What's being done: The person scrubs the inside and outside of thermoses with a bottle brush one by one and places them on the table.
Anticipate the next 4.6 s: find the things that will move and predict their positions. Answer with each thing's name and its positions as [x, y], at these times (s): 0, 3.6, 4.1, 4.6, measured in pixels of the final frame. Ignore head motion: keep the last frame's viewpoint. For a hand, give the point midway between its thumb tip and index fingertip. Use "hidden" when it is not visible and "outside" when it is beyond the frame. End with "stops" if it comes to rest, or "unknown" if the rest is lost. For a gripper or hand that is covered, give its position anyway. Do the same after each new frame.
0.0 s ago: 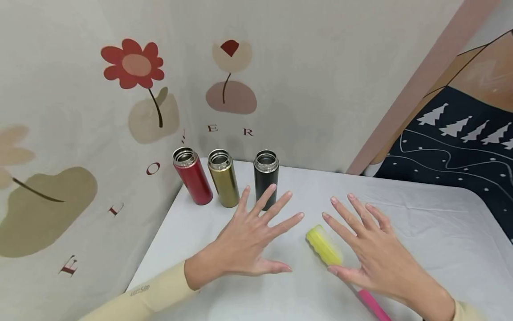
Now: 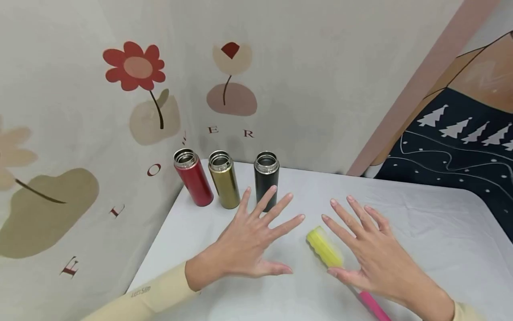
black thermos: [267, 182] [279, 221] [282, 230] [300, 233]
bottle brush with yellow sponge and pink handle: [350, 282] hidden hidden [344, 240]

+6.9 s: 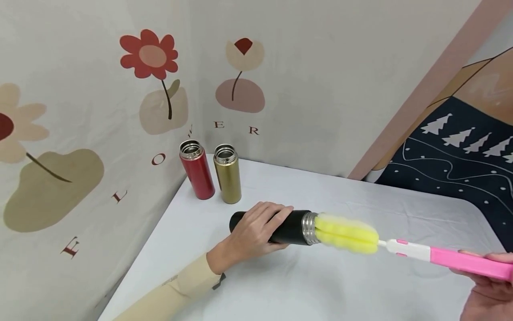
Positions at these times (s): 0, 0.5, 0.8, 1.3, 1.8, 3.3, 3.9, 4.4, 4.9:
black thermos: [275, 226] [275, 230] [281, 233] [290, 241] [283, 237] [283, 236] [278, 230] stops
bottle brush with yellow sponge and pink handle: hidden [391, 254] [369, 251] [336, 250] [354, 250] [414, 254] [412, 256] [410, 257] [381, 252]
left hand: [286, 226] [294, 233] [300, 238] [307, 246] [298, 239] [295, 238] [287, 228] [296, 235] [297, 235]

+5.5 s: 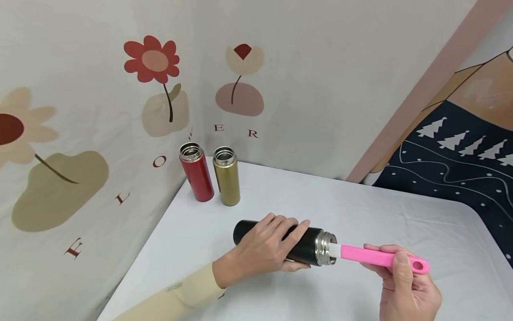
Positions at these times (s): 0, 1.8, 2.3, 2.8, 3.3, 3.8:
black thermos: [285, 242] [274, 244] [270, 236] [274, 241] [273, 242] [282, 248]
bottle brush with yellow sponge and pink handle: [336, 251] hidden hidden [404, 265] [368, 259] [334, 258]
left hand: [304, 245] [286, 246] [282, 241] [287, 243] [289, 244] [301, 254]

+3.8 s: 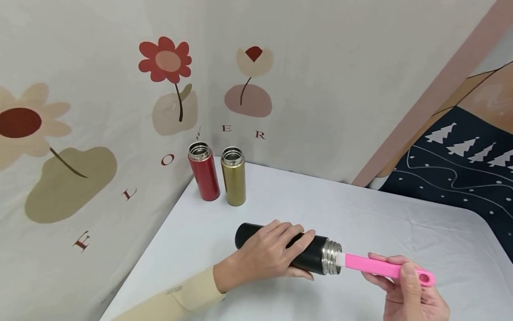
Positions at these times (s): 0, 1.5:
black thermos: [289, 249] [271, 238]
bottle brush with yellow sponge and pink handle: [341, 259] [418, 264]
left hand: [308, 255] [287, 237]
right hand: [392, 259] [491, 275]

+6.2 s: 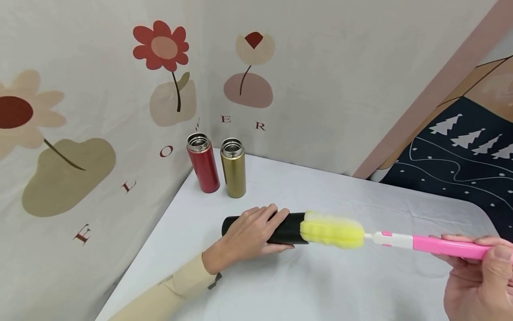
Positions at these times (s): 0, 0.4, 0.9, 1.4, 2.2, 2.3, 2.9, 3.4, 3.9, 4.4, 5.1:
black thermos: [271, 228] [271, 224] [272, 226] [276, 239] [272, 229] [273, 228] [274, 235] [279, 242] [289, 218] [282, 218] [272, 188]
bottle brush with yellow sponge and pink handle: [405, 241] [402, 250] [401, 246] [404, 251] [409, 259] [410, 258] [404, 238] [403, 234] [411, 238] [362, 216] [316, 235]
left hand: [283, 231] [280, 227] [281, 230] [287, 243] [281, 231] [281, 231] [280, 239] [287, 243] [291, 220] [276, 190] [257, 154]
right hand: [480, 243] [475, 246] [465, 241] unknown

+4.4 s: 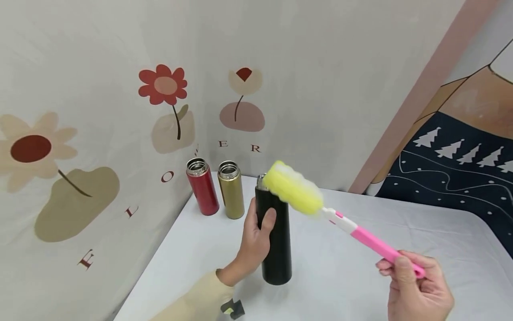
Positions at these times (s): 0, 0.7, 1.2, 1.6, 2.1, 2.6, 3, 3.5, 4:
black thermos: [274, 231] [263, 203] [242, 183] [270, 205] [259, 197] [243, 186] [274, 221] [247, 198] [252, 206]
bottle brush with yellow sponge and pink handle: [349, 226] [309, 246] [314, 273] [309, 237] [308, 250] [313, 272] [310, 232] [305, 267] [310, 273]
left hand: [267, 205] [248, 171] [225, 159] [254, 177] [242, 166] [227, 162] [263, 187] [231, 170] [231, 171]
right hand: [394, 252] [322, 282] [322, 309] [316, 275] [315, 287] [321, 303] [315, 270] [314, 300] [317, 305]

